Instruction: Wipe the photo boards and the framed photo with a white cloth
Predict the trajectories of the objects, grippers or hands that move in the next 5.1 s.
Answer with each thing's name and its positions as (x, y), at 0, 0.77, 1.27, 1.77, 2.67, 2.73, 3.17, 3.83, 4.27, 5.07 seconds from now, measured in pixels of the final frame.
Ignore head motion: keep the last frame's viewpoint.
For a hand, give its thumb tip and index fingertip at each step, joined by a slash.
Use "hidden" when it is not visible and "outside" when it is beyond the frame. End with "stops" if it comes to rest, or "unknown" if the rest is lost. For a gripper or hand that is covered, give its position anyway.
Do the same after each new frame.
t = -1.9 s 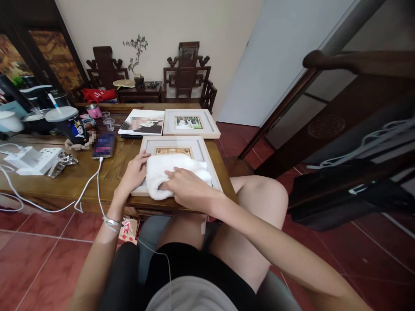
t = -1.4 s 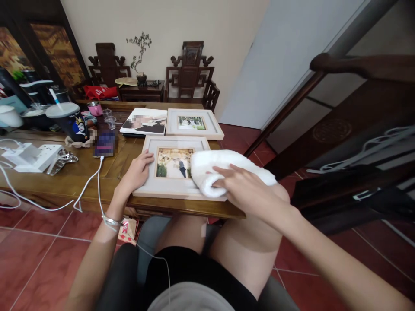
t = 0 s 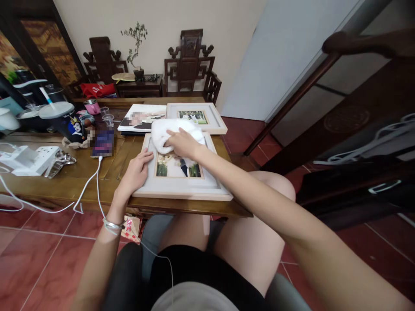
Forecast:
white fluffy cloth: (174, 133) (224, 166) (215, 137) (232, 179) (234, 165) (226, 151) (204, 144) (204, 146) (204, 157) (192, 143)
right hand: (172, 148)/(164, 147) (239, 180)/(214, 186) (219, 150)/(200, 150) (243, 201)/(218, 205) (248, 181)/(222, 180) (241, 166)/(218, 162) (201, 160)/(189, 158) (199, 162)/(185, 156) (202, 173)/(186, 174) (188, 160)/(173, 155)

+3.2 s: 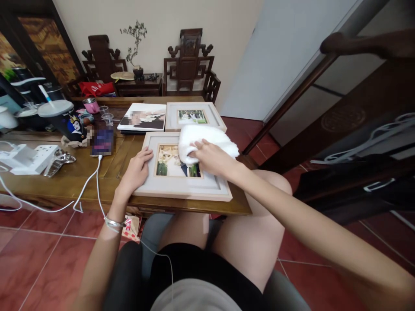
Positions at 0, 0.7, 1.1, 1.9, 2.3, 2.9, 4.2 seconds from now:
white fluffy cloth: (204, 143) (204, 145) (204, 155) (192, 141) (186, 169) (174, 144) (188, 172)
left hand: (147, 162)/(157, 156) (147, 162)/(157, 156) (147, 161)/(157, 155) (148, 161)/(157, 154) (149, 160)/(156, 153) (150, 152)/(149, 138) (152, 154)/(154, 143)
right hand: (201, 158)/(189, 157) (199, 161)/(185, 154) (202, 171)/(186, 172) (188, 158)/(173, 154) (189, 186)/(171, 190) (160, 160)/(156, 161) (193, 198)/(172, 199)

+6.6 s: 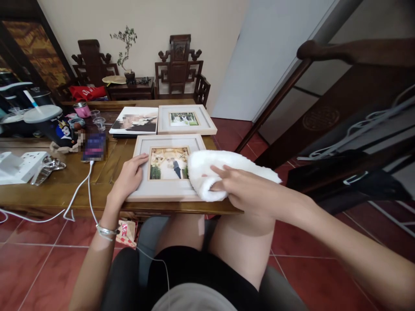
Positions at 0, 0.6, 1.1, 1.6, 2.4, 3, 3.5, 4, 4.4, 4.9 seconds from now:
white fluffy cloth: (224, 173) (162, 175) (230, 176) (158, 130) (218, 149) (211, 144) (228, 179) (209, 142) (226, 172) (208, 139)
right hand: (232, 189)/(212, 196) (154, 195)/(150, 200) (238, 197)/(221, 201) (156, 145)/(147, 145) (223, 165)/(208, 170) (218, 158)/(198, 161) (240, 204)/(217, 207) (209, 155)/(195, 156) (223, 188)/(215, 196) (207, 151)/(193, 151)

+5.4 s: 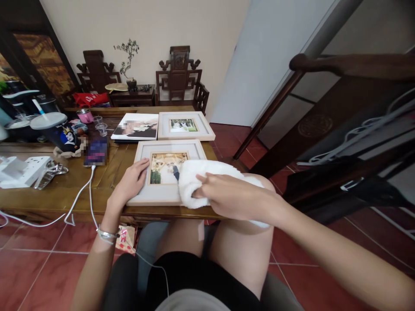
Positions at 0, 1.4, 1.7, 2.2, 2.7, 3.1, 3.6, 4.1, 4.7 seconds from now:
white fluffy cloth: (213, 181) (192, 147) (195, 154) (191, 170) (189, 155) (186, 174) (182, 155) (176, 162) (177, 177)
right hand: (215, 196)/(203, 203) (190, 163)/(178, 157) (191, 170)/(179, 167) (191, 186)/(173, 181) (187, 172)/(170, 168) (193, 192)/(168, 190) (182, 173)/(163, 168) (178, 179)/(157, 174) (178, 196)/(159, 198)

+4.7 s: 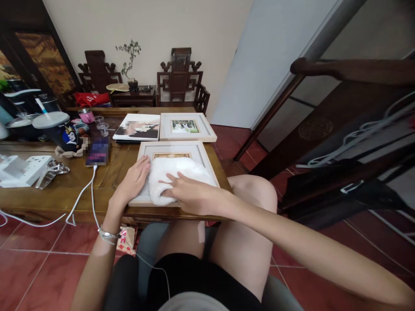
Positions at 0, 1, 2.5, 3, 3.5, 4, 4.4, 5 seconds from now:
white fluffy cloth: (179, 178) (212, 180) (210, 140) (170, 140) (207, 139) (225, 169) (212, 146) (230, 179)
left hand: (149, 164)/(151, 158) (142, 173)/(154, 164) stops
right hand: (181, 197)/(161, 199) (219, 198)/(202, 207) (207, 153)/(199, 153) (164, 154)/(158, 152) (204, 149)/(193, 148) (230, 183)/(214, 189) (215, 160)/(199, 162) (234, 195)/(216, 200)

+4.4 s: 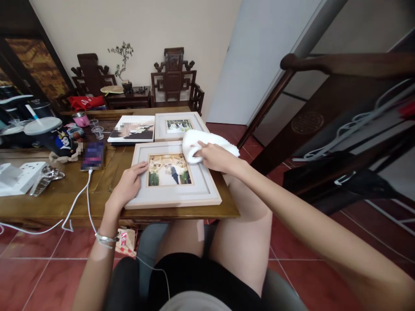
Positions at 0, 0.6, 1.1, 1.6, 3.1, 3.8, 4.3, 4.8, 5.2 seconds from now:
white fluffy cloth: (207, 145) (225, 177) (222, 175) (177, 181) (168, 163) (169, 140) (177, 182) (178, 140) (186, 170)
left hand: (138, 176)/(151, 166) (139, 176)/(152, 166) (139, 176)/(151, 166) (139, 175)/(151, 166) (145, 166)/(144, 153) (142, 173)/(150, 163) (140, 175)/(150, 166) stops
right hand: (210, 159)/(195, 162) (230, 194)/(212, 199) (229, 195)/(209, 197) (179, 201)/(169, 209) (163, 181)/(154, 179) (165, 157)/(158, 154) (184, 199)/(170, 209) (174, 157)/(165, 155) (186, 185)/(173, 189)

